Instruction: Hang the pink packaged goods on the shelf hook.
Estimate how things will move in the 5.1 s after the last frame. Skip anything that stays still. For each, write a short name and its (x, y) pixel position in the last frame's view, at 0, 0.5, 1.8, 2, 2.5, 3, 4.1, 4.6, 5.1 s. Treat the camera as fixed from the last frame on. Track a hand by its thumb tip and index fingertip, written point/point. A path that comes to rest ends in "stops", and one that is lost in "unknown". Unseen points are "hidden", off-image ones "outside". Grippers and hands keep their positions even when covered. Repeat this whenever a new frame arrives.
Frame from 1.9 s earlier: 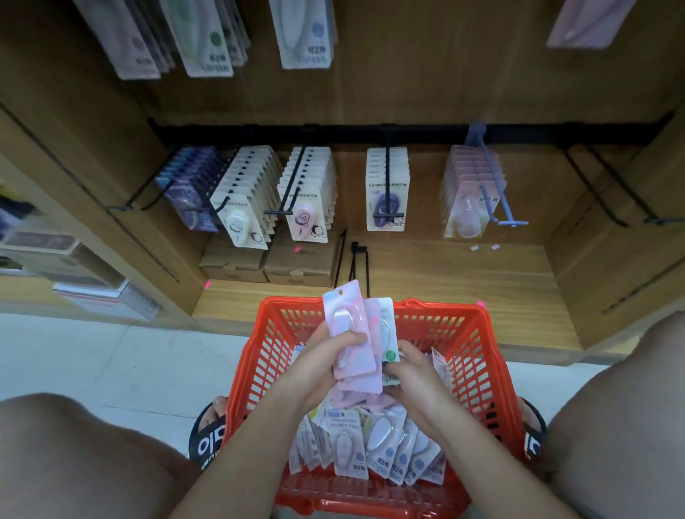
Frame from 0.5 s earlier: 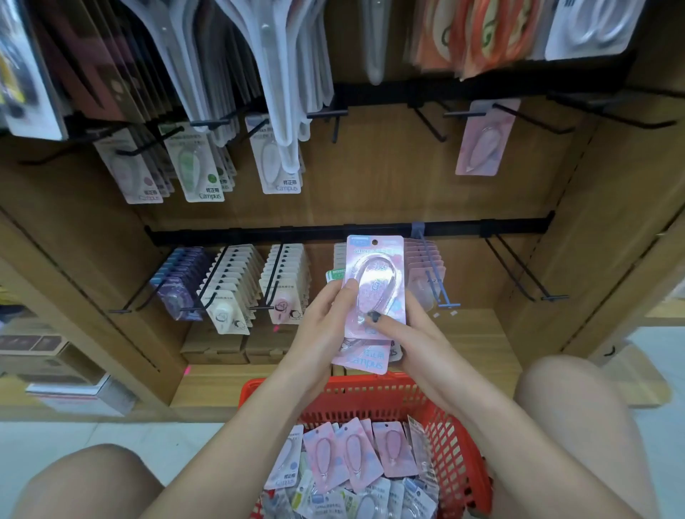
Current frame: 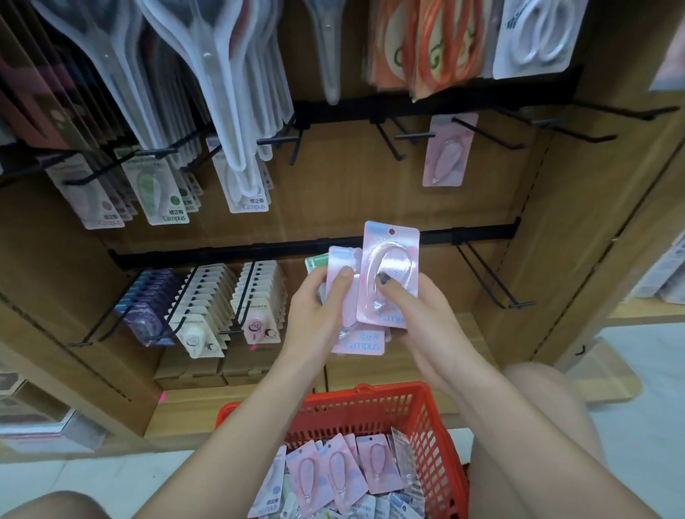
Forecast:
pink correction tape pack: (389, 274) (498, 198) (450, 164) stops
pink correction tape pack: (349, 305) (381, 262) (360, 255) (351, 261) (368, 257) (386, 244) (293, 258) (229, 274) (191, 255)
white and green correction tape pack: (318, 268) (341, 229) (319, 221) (311, 225) (330, 218) (351, 214) (241, 227) (121, 264) (40, 244)
white and green correction tape pack: hidden hidden hidden hidden (401, 289) (428, 274) (279, 317) (168, 285) (96, 276)
left hand: (351, 267)/(359, 272) (372, 232)/(379, 237) (350, 226)/(353, 225) (342, 232)/(347, 229) (363, 231)/(366, 224) (381, 219)/(386, 220) (254, 242)/(272, 238) (145, 261)/(125, 250) (68, 248)/(66, 259)
right hand: (381, 278)/(375, 267) (489, 213)/(488, 196) (370, 251)/(369, 249) (361, 264)/(362, 253) (389, 257)/(372, 260) (428, 252)/(414, 254) (294, 271)/(298, 256) (232, 289)/(233, 272) (206, 265)/(175, 224)

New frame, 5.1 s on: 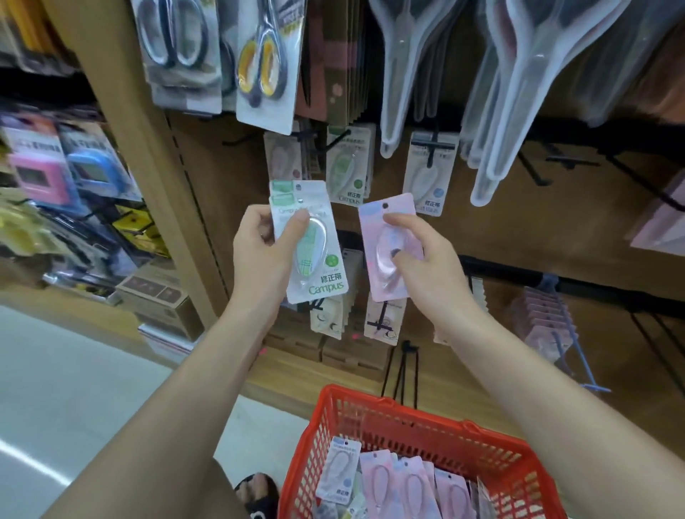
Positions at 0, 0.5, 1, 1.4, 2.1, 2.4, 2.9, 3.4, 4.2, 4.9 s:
pink correction tape pack: (391, 246) (356, 271) (341, 274) (337, 305) (376, 326) (389, 324) (394, 308) (406, 303) (438, 258) outside
white and green correction tape pack: (281, 201) (303, 166) (315, 176) (315, 192) (316, 206) (320, 201) (334, 187) (344, 170) stops
white and green correction tape pack: (310, 242) (317, 219) (306, 235) (304, 250) (365, 264) (380, 261) (385, 245) (397, 242) (406, 267) (331, 197)
left hand: (301, 211)/(292, 220) (312, 195)/(308, 190) (304, 204)/(300, 186) (313, 227)/(298, 190) (296, 194)/(301, 182) (301, 189)/(306, 176) (321, 177)/(322, 168) (339, 183)/(350, 191) (402, 266)/(388, 235) (322, 192)/(304, 171)
right hand: (403, 260)/(385, 212) (338, 221)/(331, 228) (321, 231)/(314, 222) (320, 250)/(313, 258) (382, 262)/(370, 263) (397, 259)/(384, 260) (402, 242)/(391, 244) (410, 236)/(401, 238) (429, 254)/(413, 248) outside

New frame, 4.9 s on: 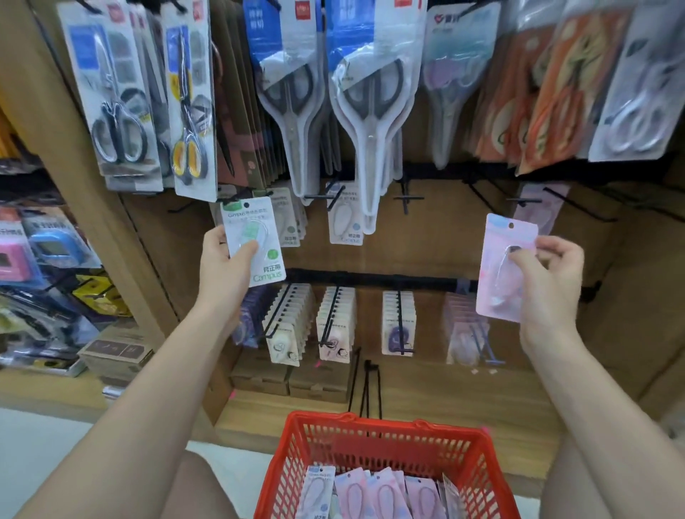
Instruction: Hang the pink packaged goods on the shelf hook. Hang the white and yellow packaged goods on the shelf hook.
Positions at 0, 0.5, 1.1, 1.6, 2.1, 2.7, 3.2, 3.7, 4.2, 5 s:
pink correction tape pack: (506, 268) (578, 262) (587, 259) (566, 245) (560, 240) (548, 230) (535, 212) (533, 224) stops
white and green correction tape pack: (254, 242) (256, 242) (257, 244) (250, 244) (249, 247) (269, 228) (275, 221) stops
left hand: (249, 239)/(234, 225) (251, 242)/(237, 224) (252, 242)/(237, 225) (241, 245)/(236, 226) (240, 244)/(240, 231) (267, 227)/(250, 221) (278, 225)/(250, 218) (352, 398)/(350, 396) outside outside
right hand: (515, 252)/(538, 239) (586, 244)/(622, 241) (604, 244)/(622, 233) (569, 230)/(595, 229) (561, 229)/(590, 228) (546, 214)/(561, 214) (522, 212)/(556, 210) (445, 402)/(448, 395) outside outside

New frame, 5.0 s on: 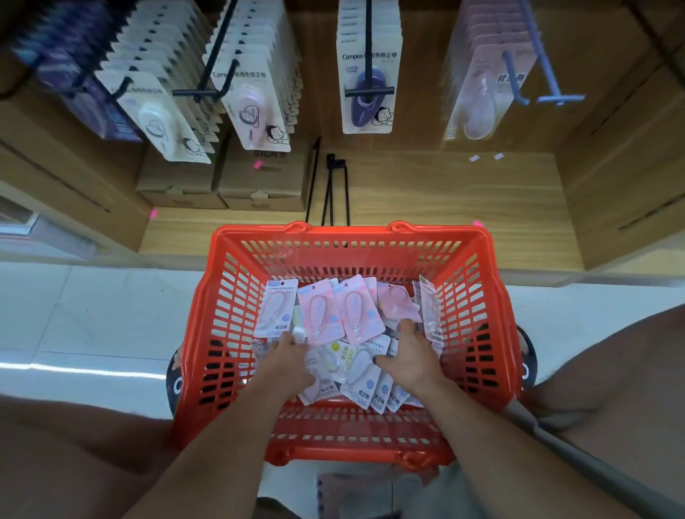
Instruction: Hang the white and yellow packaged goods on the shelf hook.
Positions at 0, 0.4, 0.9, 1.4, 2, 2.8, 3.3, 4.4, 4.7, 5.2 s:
white and blue correction tape pack: (362, 375) (362, 375) (359, 377) (329, 298) (83, 20) outside outside hidden outside outside
white and blue correction tape pack: hidden hidden hidden hidden (294, 161) (238, 98) (244, 92) outside outside outside
white and blue correction tape pack: hidden (321, 372) (317, 372) (274, 290) (165, 181) (159, 152) (167, 145) (16, 58) (25, 66) (13, 48)
left hand: (312, 374)/(307, 341) (319, 376)/(313, 345) (323, 365)/(310, 348) (279, 282)/(273, 272) (149, 60)/(138, 88) outside/(92, 31) outside/(94, 19) outside outside outside
right hand: (376, 356)/(397, 334) (375, 352)/(386, 337) (380, 351)/(374, 343) (379, 271)/(360, 251) (269, 63)/(234, 42) (211, 8)/outside outside unknown

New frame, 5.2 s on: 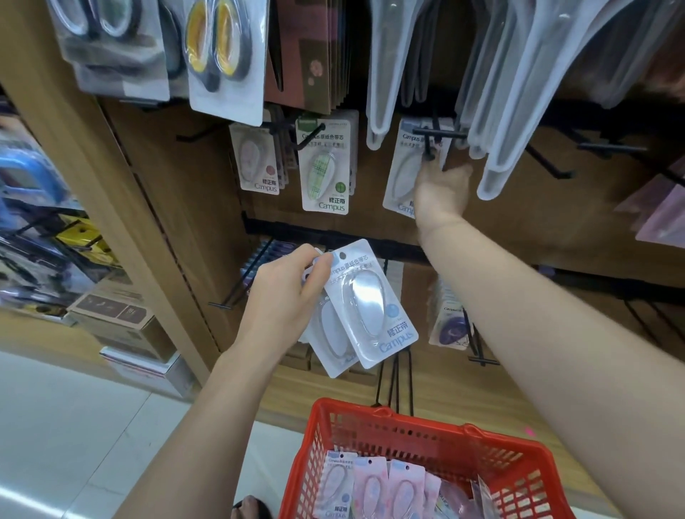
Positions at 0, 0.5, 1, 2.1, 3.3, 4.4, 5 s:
white and blue correction tape pack: (368, 303) (374, 300) (424, 229) (436, 159) (436, 159) (436, 159) hidden
white and blue correction tape pack: (330, 335) (333, 334) (339, 327) (356, 329) (418, 264) (427, 209) (420, 175)
white and yellow correction tape pack: hidden hidden (369, 313) (388, 332) (517, 295) (536, 217) (508, 174)
left hand: (327, 256)/(321, 283) (332, 255)/(309, 288) (332, 254)/(308, 290) (344, 249)/(317, 289) (402, 252)/(399, 238) (418, 193)/(418, 168) (407, 175)/(385, 162)
right hand: (435, 150)/(450, 161) (366, 300)/(372, 277) (422, 237)/(440, 216) (370, 304)/(375, 298) (520, 308)/(535, 310) (531, 234)/(556, 237) (504, 195)/(525, 198)

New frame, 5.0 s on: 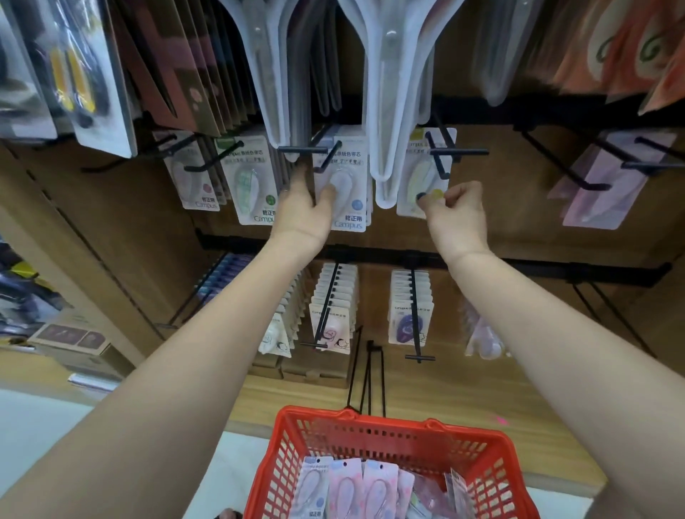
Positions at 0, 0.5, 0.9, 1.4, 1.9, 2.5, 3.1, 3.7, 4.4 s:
white and blue correction tape pack: (342, 182) (341, 198) hidden hidden hidden hidden hidden hidden hidden
white and yellow correction tape pack: (425, 173) (418, 196) hidden hidden hidden hidden hidden hidden hidden
pink correction tape pack: (405, 492) (405, 492) (405, 492) (405, 492) (405, 492) (426, 505) (395, 499) (373, 498) outside
white and blue correction tape pack: (311, 488) (311, 488) (311, 488) (311, 488) (311, 488) (311, 488) (316, 478) (325, 484) (338, 490)
left hand: (328, 183)/(311, 172) (334, 439)/(333, 440) outside/(310, 498) outside/(299, 502) outside/(337, 480) (385, 518)/(353, 492) (336, 496)/(308, 485) (335, 506)/(319, 493) outside/(333, 489)
right hand: (426, 194)/(447, 195) (417, 439)/(424, 441) outside outside (423, 517)/(431, 489) (417, 517)/(447, 510) (397, 507)/(399, 508) (374, 508)/(394, 500) outside

